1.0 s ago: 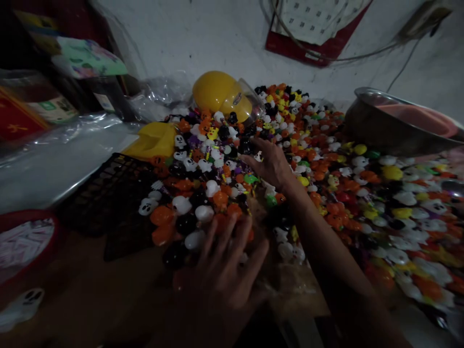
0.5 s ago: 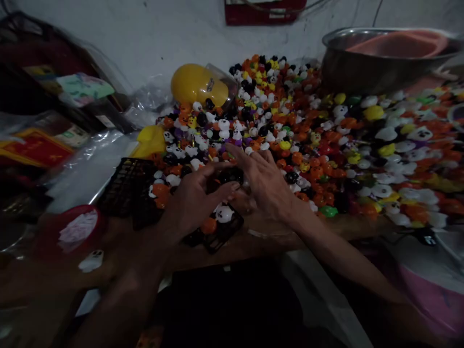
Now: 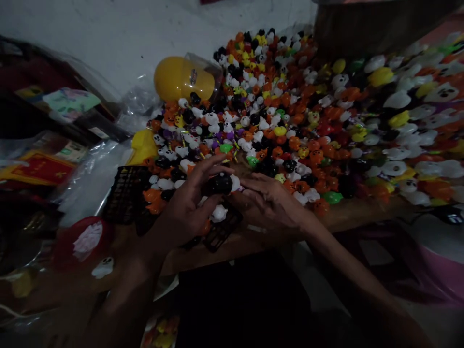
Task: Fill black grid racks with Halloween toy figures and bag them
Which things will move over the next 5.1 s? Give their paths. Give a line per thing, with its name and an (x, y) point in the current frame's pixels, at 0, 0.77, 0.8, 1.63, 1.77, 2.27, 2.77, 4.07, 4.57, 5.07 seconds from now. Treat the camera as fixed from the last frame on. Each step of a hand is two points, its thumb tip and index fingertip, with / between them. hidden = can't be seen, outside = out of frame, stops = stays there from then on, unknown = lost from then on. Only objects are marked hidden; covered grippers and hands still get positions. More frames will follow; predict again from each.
black toy figure: (221, 184) (229, 199) (230, 201) (249, 194) (250, 195) (240, 191) hidden hidden hidden (229, 192)
left hand: (223, 192)/(226, 156) (214, 203)/(221, 181) (214, 203)/(222, 182) (215, 198)/(222, 179) (217, 197)/(222, 178) (213, 205)/(223, 192) (211, 206)/(224, 183) (224, 208)/(231, 195) (232, 192)/(231, 181) (190, 238)/(195, 223)
right hand: (242, 192)/(231, 186) (241, 206)/(242, 204) (241, 206)/(241, 205) (243, 210)/(242, 211) (240, 211)/(243, 213) (228, 205)/(228, 205) unknown

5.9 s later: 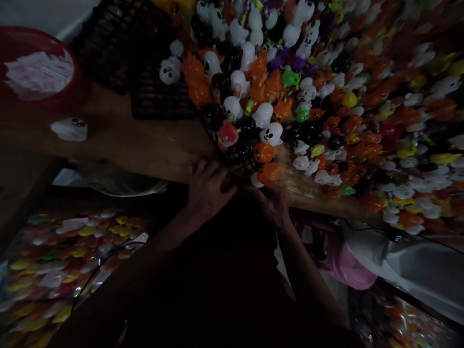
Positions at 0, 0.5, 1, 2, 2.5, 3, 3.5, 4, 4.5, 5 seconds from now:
orange pumpkin toy figure: (269, 174) (270, 175) (266, 170) (255, 173) (255, 173) (255, 173) (255, 173) (255, 173) (255, 173) hidden
green toy figure: (290, 78) (290, 78) (290, 78) (290, 78) (287, 118) (284, 161) (267, 169) (266, 169) (255, 165) hidden
left hand: (231, 180)/(229, 173) (234, 178)/(236, 167) (232, 177)/(233, 168) (245, 179)/(240, 166) unknown
right hand: (247, 185)/(245, 185) (250, 187)/(246, 185) (246, 176)/(246, 177) (314, 115)/(302, 116) (271, 59)/(269, 64) (319, 168)/(315, 172) (292, 183)/(288, 175) (267, 171)/(262, 173) (259, 172)/(256, 176) (290, 159)/(280, 156)

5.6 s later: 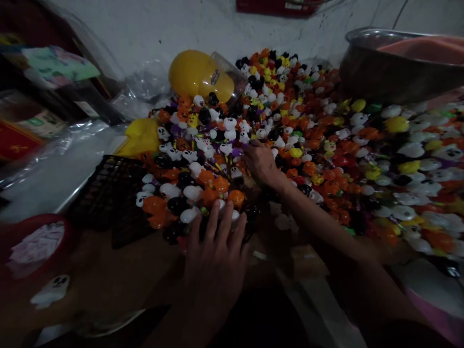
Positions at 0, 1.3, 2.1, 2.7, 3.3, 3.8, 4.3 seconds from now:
white cat toy figure: hidden hidden hidden hidden (260, 156) (259, 216) (255, 220)
left hand: (244, 240)/(245, 215) (258, 237)/(263, 214) (261, 244)/(264, 222) (263, 243)/(267, 223) (255, 241)/(258, 223) (249, 242)/(252, 221) unknown
right hand: (246, 160)/(246, 159) (245, 248)/(238, 251) (257, 172)/(252, 176) (217, 160)/(220, 165) (258, 184)/(259, 184) (257, 230)/(249, 230) (253, 232)/(253, 239)

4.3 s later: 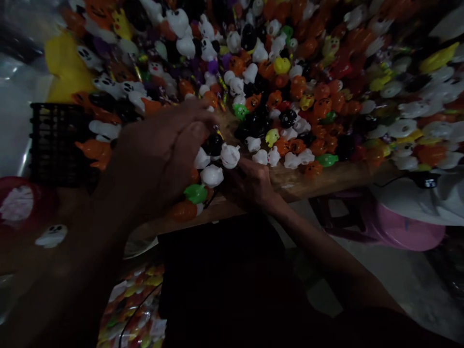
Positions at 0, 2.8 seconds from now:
right hand: (228, 167)/(231, 175) (17, 98)/(42, 105)

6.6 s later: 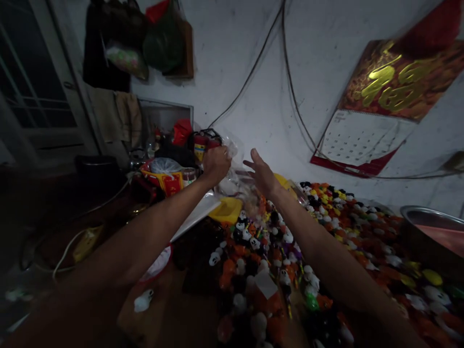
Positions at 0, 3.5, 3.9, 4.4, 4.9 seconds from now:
clear plastic bag: (238, 179) (249, 225) (246, 237) stops
white paper label: (265, 284) (265, 284) (265, 284) (265, 284) (256, 281)
left hand: (233, 156)/(232, 159) (219, 235)/(218, 239) (215, 258)/(220, 258) (216, 257)/(223, 253) (227, 248)/(226, 253)

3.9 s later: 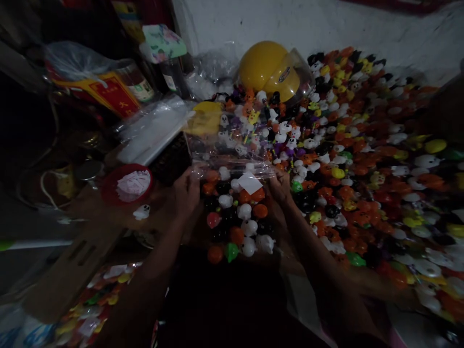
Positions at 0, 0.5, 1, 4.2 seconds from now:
black grid rack: (236, 217) (236, 217) (236, 217) (222, 271)
orange pumpkin toy figure: (215, 254) (215, 254) (215, 254) (191, 345)
green toy figure: (231, 252) (231, 252) (231, 252) (212, 342)
white toy figure: (248, 247) (248, 247) (248, 247) (234, 337)
white cat toy figure: (265, 245) (265, 245) (265, 245) (255, 338)
clear plastic bag: (231, 143) (229, 144) (231, 141) (210, 186)
white paper label: (250, 183) (250, 183) (242, 183) (218, 272)
left hand: (197, 170)/(205, 169) (196, 169)/(208, 164) (207, 158)/(211, 163) unknown
right hand: (265, 170)/(259, 172) (257, 196)/(256, 189) (246, 186)/(246, 194) (247, 240)/(238, 223)

